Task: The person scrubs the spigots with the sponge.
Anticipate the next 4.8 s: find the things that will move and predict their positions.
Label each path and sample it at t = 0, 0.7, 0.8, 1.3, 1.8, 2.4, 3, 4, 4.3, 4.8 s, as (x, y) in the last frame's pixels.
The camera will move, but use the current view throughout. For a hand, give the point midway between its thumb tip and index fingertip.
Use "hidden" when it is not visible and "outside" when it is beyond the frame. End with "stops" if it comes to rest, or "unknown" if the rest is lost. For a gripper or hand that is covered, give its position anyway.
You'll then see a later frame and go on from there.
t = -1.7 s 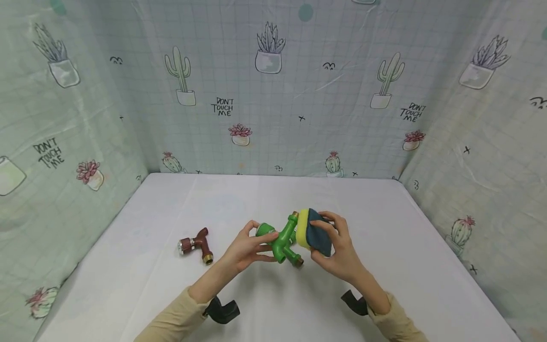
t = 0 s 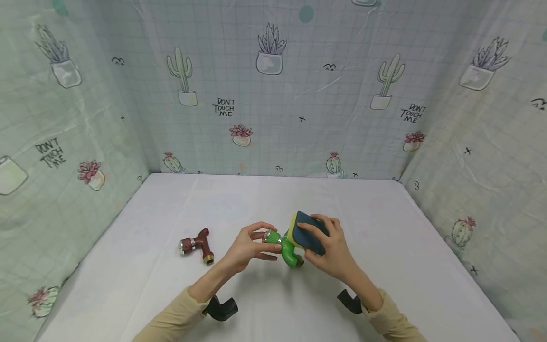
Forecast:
yellow and blue sponge: (309, 233) (308, 240) (310, 240) (313, 240) (314, 237) (311, 233) (308, 240) (322, 230) (319, 233) (320, 241)
green spigot: (285, 243) (283, 240) (284, 240) (286, 239) (285, 236) (285, 238) (281, 232) (292, 239) stops
left hand: (277, 241) (276, 234) (276, 234) (276, 233) (275, 235) (277, 233) (267, 229) (285, 240) (287, 245) (284, 242)
right hand: (300, 238) (301, 248) (303, 247) (306, 248) (307, 244) (302, 239) (299, 249) (317, 237) (314, 237) (316, 247)

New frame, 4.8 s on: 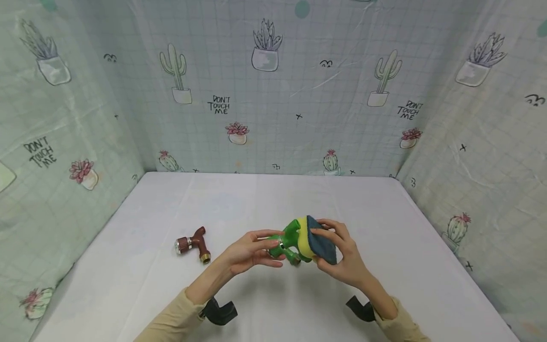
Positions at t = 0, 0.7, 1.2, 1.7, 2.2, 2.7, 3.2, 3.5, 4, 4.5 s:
yellow and blue sponge: (317, 239) (318, 246) (321, 239) (305, 240) (311, 231) (313, 231) (308, 241) (309, 234) (308, 231) (306, 241)
green spigot: (287, 238) (284, 237) (280, 234) (277, 236) (282, 241) (282, 238) (275, 238) (278, 242) (282, 246) (273, 236)
left hand: (280, 241) (273, 236) (268, 232) (270, 225) (282, 240) (279, 236) (275, 231) (279, 241) (281, 246) (270, 230)
right hand: (313, 245) (312, 253) (315, 245) (298, 247) (301, 237) (303, 236) (299, 248) (302, 241) (302, 237) (298, 250)

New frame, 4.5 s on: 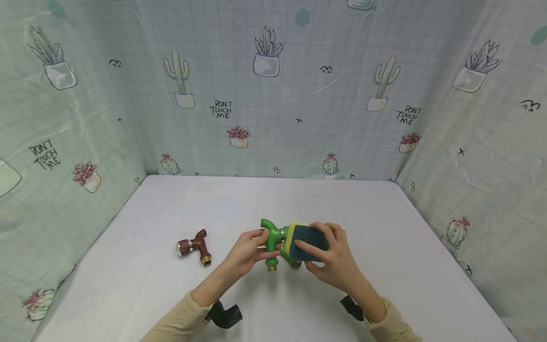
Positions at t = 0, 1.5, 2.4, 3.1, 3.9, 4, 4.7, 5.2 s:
yellow and blue sponge: (307, 242) (310, 240) (306, 240) (308, 238) (315, 240) (316, 239) (328, 236) (327, 238)
green spigot: (273, 238) (284, 257) (277, 253) (279, 256) (281, 253) (281, 253) (256, 223) (242, 211)
left hand: (271, 232) (285, 256) (282, 245) (285, 250) (282, 250) (281, 250) (255, 226) (235, 214)
right hand: (299, 251) (307, 248) (296, 251) (300, 247) (307, 249) (307, 247) (319, 244) (319, 246)

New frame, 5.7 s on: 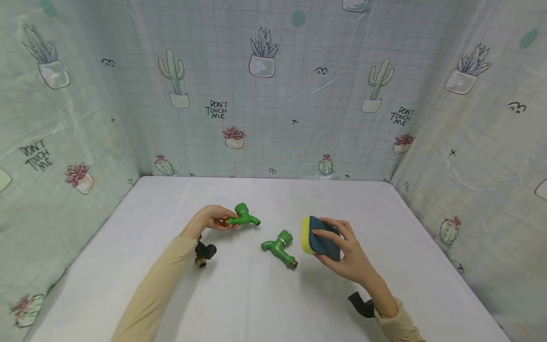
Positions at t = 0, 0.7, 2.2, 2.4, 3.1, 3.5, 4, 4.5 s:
yellow and blue sponge: (320, 237) (317, 239) (318, 245) (319, 247) (322, 250) stops
brown spigot: (201, 260) (201, 260) (201, 260) (201, 260) (199, 248) (197, 249) (199, 249) (208, 240)
left hand: (236, 219) (235, 217) (210, 206) (207, 212) (200, 250) (199, 261) (201, 259) (211, 250)
right hand: (313, 245) (309, 246) (310, 253) (311, 255) (314, 258) stops

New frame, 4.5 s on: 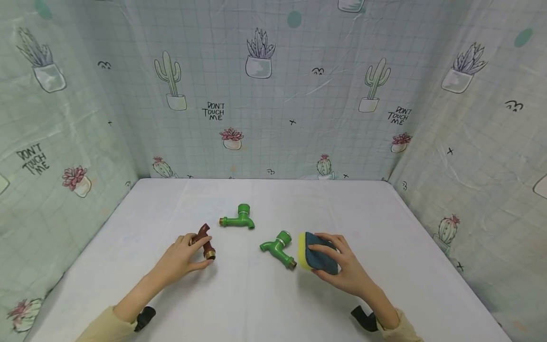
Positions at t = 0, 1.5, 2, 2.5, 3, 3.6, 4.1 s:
yellow and blue sponge: (318, 253) (293, 234) (292, 239) (289, 245) (291, 241) (297, 236) (291, 252)
brown spigot: (202, 240) (266, 230) (271, 229) (274, 231) (272, 235) (276, 254) (274, 245)
left hand: (209, 252) (263, 236) (265, 234) (262, 231) (264, 233) stops
right hand: (310, 260) (283, 241) (282, 246) (279, 255) (281, 251) (287, 246) (284, 265)

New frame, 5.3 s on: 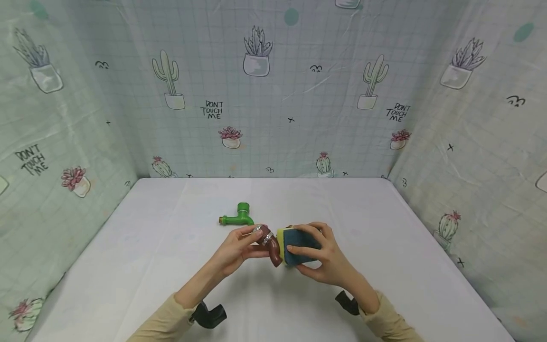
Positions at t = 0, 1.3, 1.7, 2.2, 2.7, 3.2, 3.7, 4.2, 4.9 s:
yellow and blue sponge: (298, 246) (311, 232) (300, 235) (297, 237) (294, 244) (307, 236) (291, 248) (308, 238) (311, 228)
brown spigot: (272, 245) (272, 241) (274, 248) (273, 239) (273, 242) (278, 244) (273, 234) (275, 238) (274, 230)
left hand: (264, 233) (260, 232) (273, 232) (276, 234) (270, 239) (268, 242) (265, 235) stops
right hand: (290, 259) (303, 240) (292, 245) (288, 248) (285, 257) (296, 248) (281, 262) (298, 248) (301, 238)

